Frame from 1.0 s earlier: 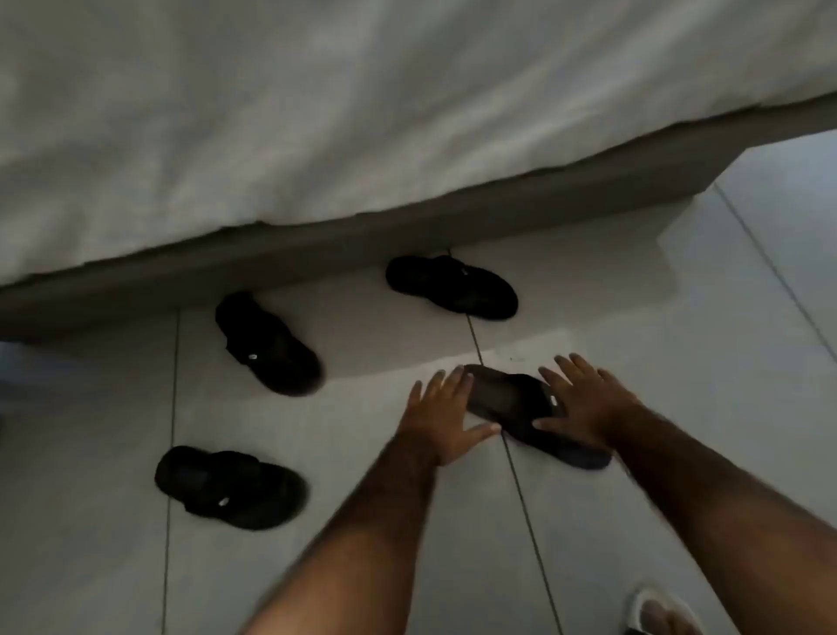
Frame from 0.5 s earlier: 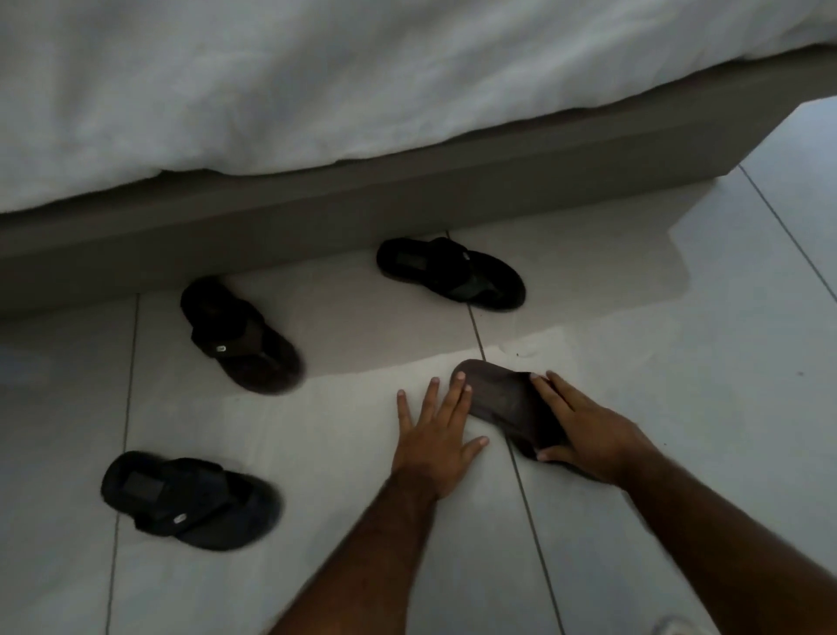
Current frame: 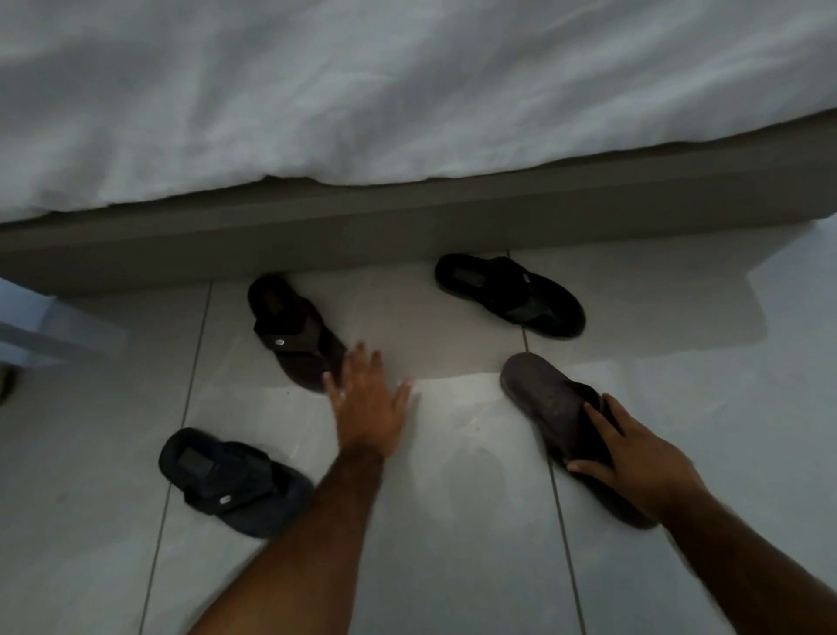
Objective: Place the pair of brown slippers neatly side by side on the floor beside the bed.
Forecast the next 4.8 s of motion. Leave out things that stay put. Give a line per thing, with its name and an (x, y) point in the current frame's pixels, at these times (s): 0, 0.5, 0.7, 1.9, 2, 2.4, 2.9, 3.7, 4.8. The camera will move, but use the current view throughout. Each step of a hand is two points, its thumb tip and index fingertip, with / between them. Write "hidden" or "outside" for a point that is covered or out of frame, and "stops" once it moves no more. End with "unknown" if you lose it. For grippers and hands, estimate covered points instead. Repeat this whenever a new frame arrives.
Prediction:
brown flip-flop slipper: (575, 436) (583, 435) (603, 436) (656, 421) (655, 422) (655, 422) (654, 418) (646, 307) (655, 351)
brown flip-flop slipper: (297, 334) (305, 333) (337, 354) (561, 430) (561, 430) (561, 430) (561, 430) (583, 318) (593, 359)
black flip-flop slipper: (510, 295) (510, 295) (510, 295) (510, 290) (497, 294) (344, 327) (328, 334) stops
left hand: (406, 384)/(374, 357) (337, 359)/(294, 340) (377, 378)/(338, 358) (542, 338)/(513, 300) (532, 336)/(500, 303) (380, 356)/(349, 339) (595, 472)/(559, 417) (606, 338)/(581, 295) (604, 388)/(598, 335)
right hand: (565, 458)/(587, 396) (572, 455)/(596, 399) (591, 452)/(618, 402) (626, 425)/(669, 410) (626, 425)/(669, 410) (625, 425)/(669, 401) (622, 424)/(654, 413) (628, 322)/(641, 303) (641, 361)/(642, 345)

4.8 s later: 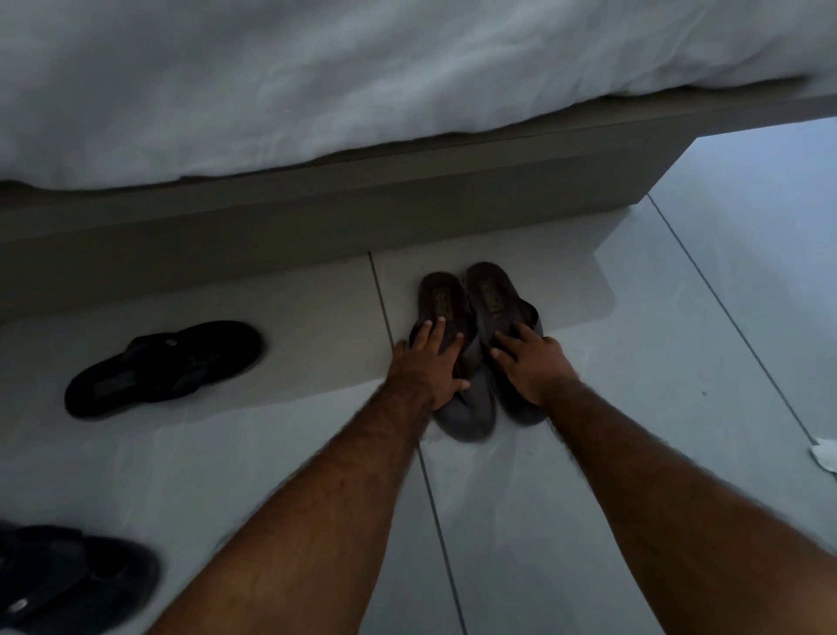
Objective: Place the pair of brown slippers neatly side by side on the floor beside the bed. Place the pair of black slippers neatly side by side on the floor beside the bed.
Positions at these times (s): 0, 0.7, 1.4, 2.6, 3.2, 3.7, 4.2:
brown flip-flop slipper: (454, 355) (436, 365) stops
black flip-flop slipper: (165, 368) (165, 368) (188, 369) (226, 360) (221, 401) (217, 426) (215, 416)
black flip-flop slipper: (59, 579) (59, 579) (59, 528) (126, 388) (129, 423) (120, 460) (122, 442)
left hand: (467, 382)/(458, 330) (318, 351)/(296, 317) (151, 502)/(67, 513) (169, 389)/(150, 363) (167, 431)/(154, 399) (161, 466)/(149, 431) (159, 450)/(148, 414)
right hand: (496, 350)/(499, 334) (381, 335)/(381, 288) (217, 415)/(207, 356) (220, 419)/(224, 354) (227, 467)/(222, 399) (224, 493)/(220, 423) (226, 485)/(217, 419)

